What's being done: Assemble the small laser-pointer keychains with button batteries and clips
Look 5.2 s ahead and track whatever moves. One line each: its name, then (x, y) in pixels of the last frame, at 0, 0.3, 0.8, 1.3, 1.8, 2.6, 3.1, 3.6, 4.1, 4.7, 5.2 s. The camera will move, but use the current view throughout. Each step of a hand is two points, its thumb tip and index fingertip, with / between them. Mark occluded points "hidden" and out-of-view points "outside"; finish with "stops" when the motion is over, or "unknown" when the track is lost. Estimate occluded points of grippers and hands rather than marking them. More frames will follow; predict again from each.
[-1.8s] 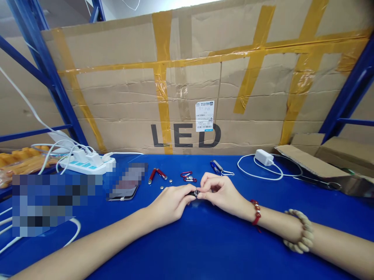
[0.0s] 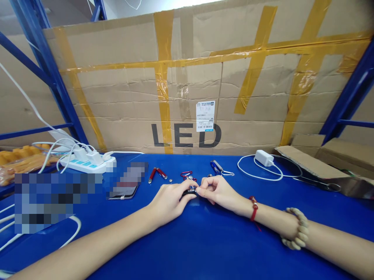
left hand: (194, 193)/(198, 190) (193, 191)/(197, 187) (191, 187)/(196, 184) (192, 191)/(193, 194) (193, 193)/(194, 196) (191, 183)/(196, 184) (191, 189)/(196, 192) (192, 191)/(197, 192) (192, 194)/(193, 196) (193, 194)/(197, 195) (192, 188)/(197, 190)
right hand: (194, 189)/(205, 195) (194, 187)/(203, 194) (197, 186)/(196, 184) (195, 193)/(201, 195) (194, 191)/(204, 196) (196, 184)/(195, 183) (195, 190)/(199, 193) (194, 191)/(203, 194) (194, 195)/(203, 198) (193, 193)/(204, 197) (195, 188)/(197, 187)

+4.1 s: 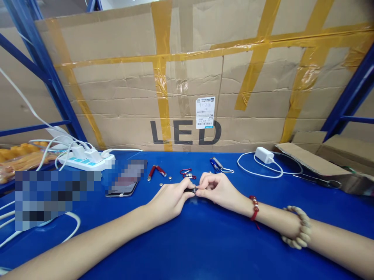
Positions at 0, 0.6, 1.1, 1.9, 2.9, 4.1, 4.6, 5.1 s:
black laser-pointer keychain: (192, 191) (191, 190) (192, 184) (193, 187) (193, 184) stops
left hand: (191, 191)/(192, 194) (192, 191)/(196, 193) (191, 185)/(196, 188) (192, 188)/(195, 195) (192, 184)/(197, 187) (191, 184)/(198, 179) (193, 183)/(199, 180) (189, 182)/(197, 180)
right hand: (193, 192)/(202, 195) (193, 191)/(204, 194) (194, 185)/(196, 184) (195, 186)/(199, 189) (196, 183)/(191, 180) (197, 180)/(194, 181) (197, 179)/(196, 178) (197, 183)/(194, 181)

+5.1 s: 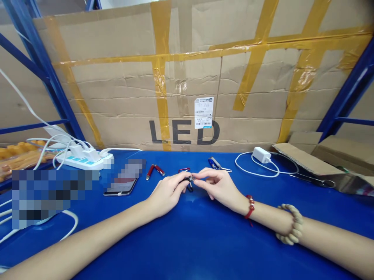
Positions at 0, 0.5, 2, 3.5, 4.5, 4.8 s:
left hand: (187, 180)/(194, 179) (187, 186)/(193, 189) (189, 186)/(195, 183) (187, 187)/(195, 187) (191, 187)/(197, 184) (191, 186)/(197, 181)
right hand: (194, 182)/(192, 180) (191, 188)/(197, 190) (191, 182)/(200, 189) (191, 187)/(198, 191) (193, 182)/(200, 189) (192, 179)/(203, 189)

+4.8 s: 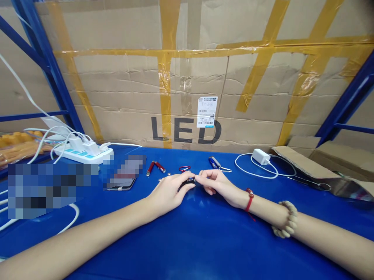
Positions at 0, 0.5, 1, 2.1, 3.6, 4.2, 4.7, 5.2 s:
black laser-pointer keychain: (191, 180) (191, 180) (191, 186) (190, 181) (190, 188) (191, 181) (192, 188) (191, 186)
left hand: (193, 184)/(199, 179) (189, 179)/(196, 177) (190, 188)/(194, 189) (191, 184)/(195, 182) (192, 190)/(198, 188) (189, 180)/(195, 181) (193, 188)/(195, 190) (191, 187)/(195, 189)
right hand: (195, 177)/(204, 187) (197, 179)/(197, 180) (193, 188)/(202, 191) (194, 180)/(203, 189) (192, 189)/(202, 195) (194, 183)/(195, 182) (198, 188)/(206, 194) (191, 187)/(205, 201)

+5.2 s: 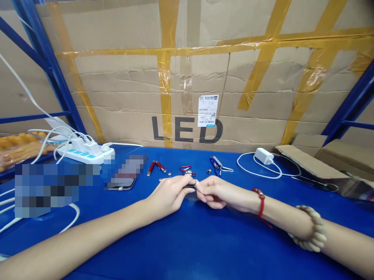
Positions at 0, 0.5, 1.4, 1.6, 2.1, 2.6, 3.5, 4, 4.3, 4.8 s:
left hand: (191, 187)/(195, 189) (190, 183)/(195, 183) (190, 188)/(192, 194) (189, 186)/(194, 188) (189, 180)/(196, 179) (190, 180)/(195, 182) stops
right hand: (192, 187)/(205, 202) (196, 186)/(203, 183) (190, 186)/(200, 206) (191, 179)/(200, 201) (191, 179)/(198, 197) (199, 180)/(193, 179) (200, 180)/(194, 185) (196, 179)/(194, 179) (196, 179)/(197, 180) (196, 180)/(198, 183)

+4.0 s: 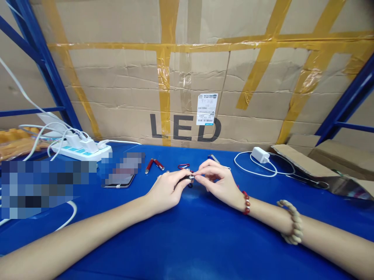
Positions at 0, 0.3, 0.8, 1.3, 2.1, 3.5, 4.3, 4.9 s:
right hand: (195, 177)/(193, 177) (195, 176)/(196, 177) (194, 178)/(196, 180) (191, 182)/(201, 189) (192, 177)/(202, 187) (193, 177)/(201, 187) (194, 175)/(193, 176) (195, 177)/(198, 183)

